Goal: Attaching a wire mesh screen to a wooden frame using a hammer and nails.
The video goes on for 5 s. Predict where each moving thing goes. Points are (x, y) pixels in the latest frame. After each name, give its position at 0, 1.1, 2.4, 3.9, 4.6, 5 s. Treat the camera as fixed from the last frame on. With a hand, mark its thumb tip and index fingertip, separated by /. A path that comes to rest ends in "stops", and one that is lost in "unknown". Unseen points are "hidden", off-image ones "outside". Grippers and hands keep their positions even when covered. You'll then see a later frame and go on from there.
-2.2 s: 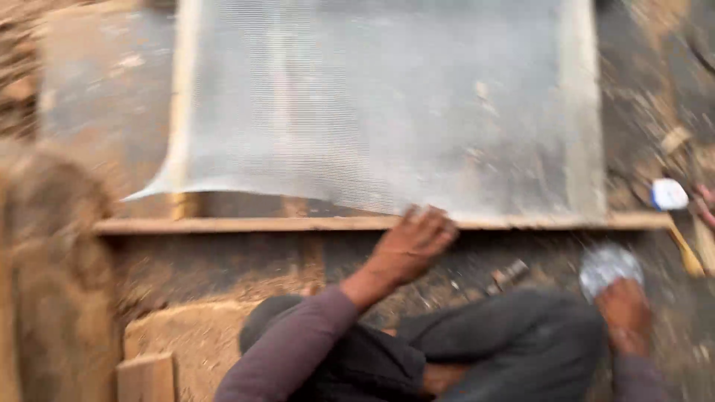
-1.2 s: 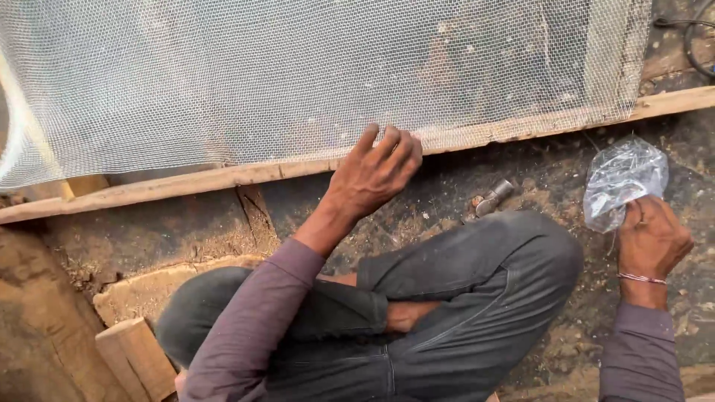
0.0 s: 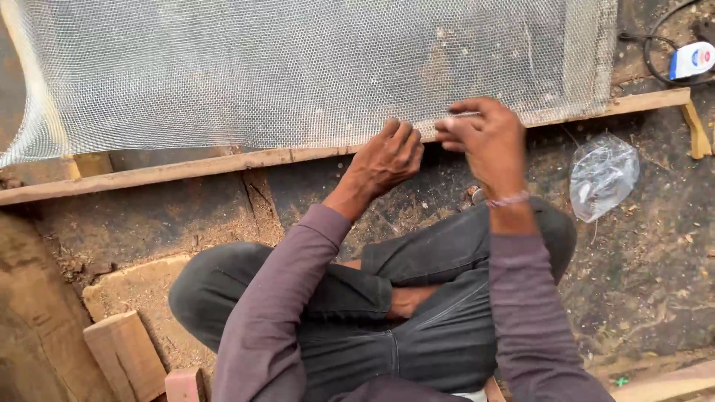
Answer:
wire mesh screen: (318, 56) (319, 50) (335, 26) (322, 20) (308, 20) (311, 9)
small metal nail: (449, 115) (421, 123) (412, 129) stops
left hand: (410, 146)/(402, 145) (403, 152)/(398, 149) (398, 150)/(401, 143) (410, 129)/(404, 125) stops
right hand: (450, 117)/(453, 105) (420, 123)/(425, 119) (414, 130)/(413, 124) (420, 137)/(413, 126) (420, 134)/(421, 134) (425, 141)/(426, 139)

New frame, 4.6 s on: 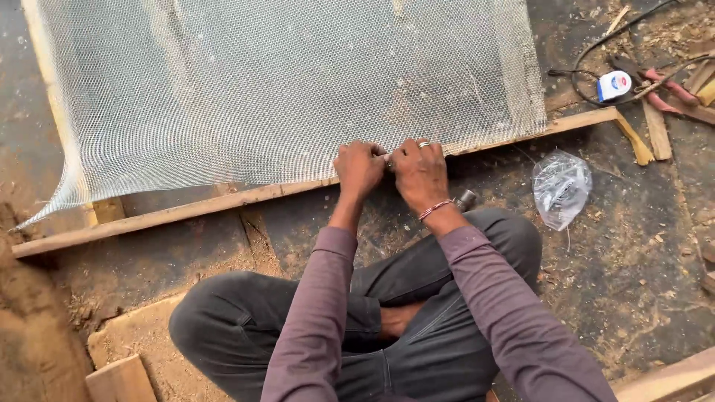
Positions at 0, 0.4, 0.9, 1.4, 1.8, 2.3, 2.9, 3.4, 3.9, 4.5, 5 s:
wooden-handled hammer: (465, 201) (465, 201) (459, 202) (455, 202) (597, 187) (434, 174) (429, 174) (432, 165) (436, 161) (436, 157) (437, 165)
wire mesh screen: (290, 73) (292, 64) (295, 58) (288, 62) (295, 73) (291, 85) (288, 85) (288, 89) (296, 87) (285, 93) (287, 78)
left hand: (391, 156)/(385, 156) (387, 156)/(386, 154) (388, 156)/(384, 157) (384, 155)/(381, 151) (386, 153)/(382, 149) (385, 153)/(381, 149) (384, 151)/(381, 148) (383, 151)/(381, 149) (348, 160)/(357, 136) (346, 167)/(338, 164) (351, 169)/(343, 164)
right hand: (396, 159)/(397, 159) (401, 164)/(402, 163) (444, 172)/(453, 170) (518, 265)/(519, 249) (588, 241)/(593, 225) (431, 208)/(434, 192) (432, 198)/(437, 183) (426, 204)/(432, 187) (428, 196)/(432, 173) (423, 194)/(429, 172) (415, 207)/(426, 186)

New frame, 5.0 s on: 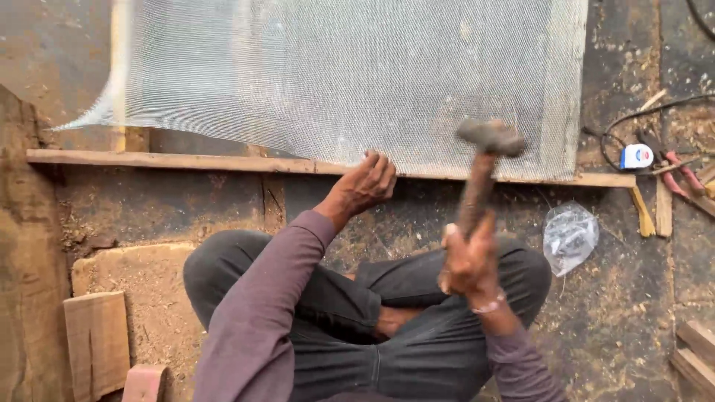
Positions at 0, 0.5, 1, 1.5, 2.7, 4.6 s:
wooden-handled hammer: (476, 192) (432, 204) (462, 207) (467, 205) (397, 244) (408, 252)
wire mesh screen: (352, 69) (350, 69) (349, 76) (357, 75) (358, 78) (384, 123)
left hand: (385, 173)/(379, 167) (387, 175)/(381, 168) (384, 173)/(385, 166) (385, 176)/(384, 172) (370, 185)/(384, 166) (349, 188)/(338, 185)
right hand: (450, 225)/(463, 209) (429, 224)/(443, 210) (452, 224)/(453, 208) (440, 231)/(452, 219) (402, 268)/(405, 232) (542, 195)/(543, 175)

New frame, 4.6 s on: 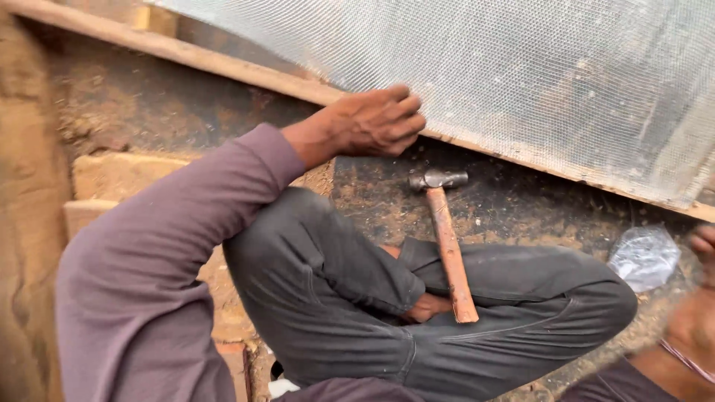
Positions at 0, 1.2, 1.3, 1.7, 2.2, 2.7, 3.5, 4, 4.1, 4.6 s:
wooden-handled hammer: (447, 240) (447, 240) (447, 240) (447, 240) (447, 240) (447, 240) (447, 240) (447, 240) (447, 240) (447, 220)
wire mesh screen: (480, 56) (422, 33) (421, 33) (421, 36) (424, 36) (461, 28) outside outside outside outside
small metal nail: hidden (455, 110) (453, 108) (447, 111) (444, 111) (439, 104) (437, 103) (433, 104) (432, 100) (430, 92)
left hand: (403, 129)/(392, 122) (404, 124)/(384, 116) (405, 125)/(385, 117) (402, 121)/(386, 116) (402, 124)/(381, 120) (432, 103)/(431, 97) (437, 99)/(430, 99) (434, 109)/(427, 96) (428, 101)/(426, 91) (433, 99)/(432, 85)
right hand: (656, 225)/(674, 201) (455, 113)/(461, 104) (452, 111)/(457, 102) (450, 109)/(455, 103) (442, 112)/(449, 112) (450, 116)/(443, 100) (443, 119)/(439, 94) (443, 120)/(435, 98) (440, 130)/(442, 104) (430, 218)/(445, 183)

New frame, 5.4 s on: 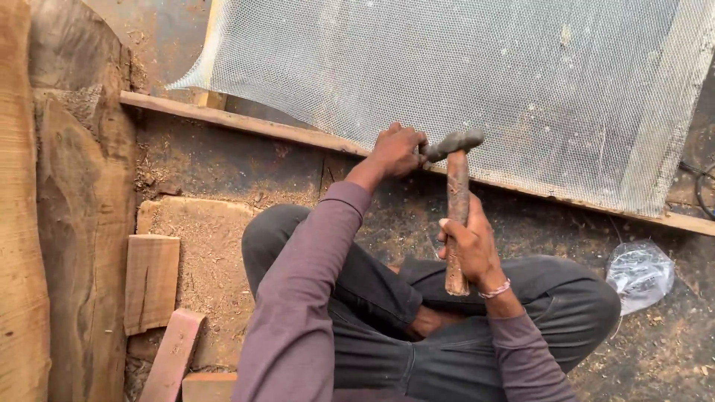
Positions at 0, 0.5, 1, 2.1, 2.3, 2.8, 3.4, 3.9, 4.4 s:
wooden-handled hammer: (457, 203) (465, 199) (470, 199) (469, 204) (448, 208) (476, 202) (456, 191) (477, 185) (466, 195)
wire mesh screen: (452, 73) (457, 76) (437, 84) (443, 77) (447, 81) (438, 73) (426, 77) (433, 69) (433, 79)
small metal nail: (425, 155) (427, 156) (414, 165) hidden hidden hidden hidden hidden hidden
left hand: (430, 162)/(422, 153) (425, 156)/(423, 150) (406, 165)/(409, 144) (391, 161)/(401, 137) (393, 160)/(401, 137) (388, 167)/(401, 135) (351, 149)/(359, 140) (356, 148)/(365, 139) (352, 156)/(353, 149)
right hand: (447, 221)/(457, 190) (449, 220)/(458, 186) (460, 215)/(464, 192) (458, 216)/(461, 195) (446, 220)/(451, 194) (465, 220)/(467, 195) (455, 191)/(470, 155) (465, 190)/(484, 154) (457, 196)/(477, 154)

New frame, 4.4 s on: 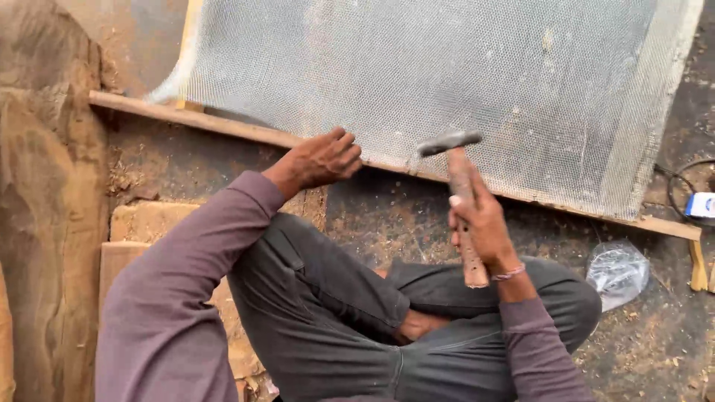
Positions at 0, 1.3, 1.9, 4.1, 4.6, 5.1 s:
wooden-handled hammer: (464, 201) (424, 204) (430, 256) (442, 274) stops
wire mesh screen: (430, 84) (433, 77) (432, 80) (441, 86) (447, 97) (437, 99)
small metal nail: hidden hidden hidden hidden (447, 183) (395, 152)
left hand: (349, 159)/(349, 152) (354, 153)/(364, 148) (356, 157)/(372, 153) (329, 162)/(347, 146) (373, 163)/(380, 158) (370, 167)/(373, 164)
right hand: (454, 201)/(474, 159) (431, 216)/(440, 178) (414, 266)/(434, 222) unknown

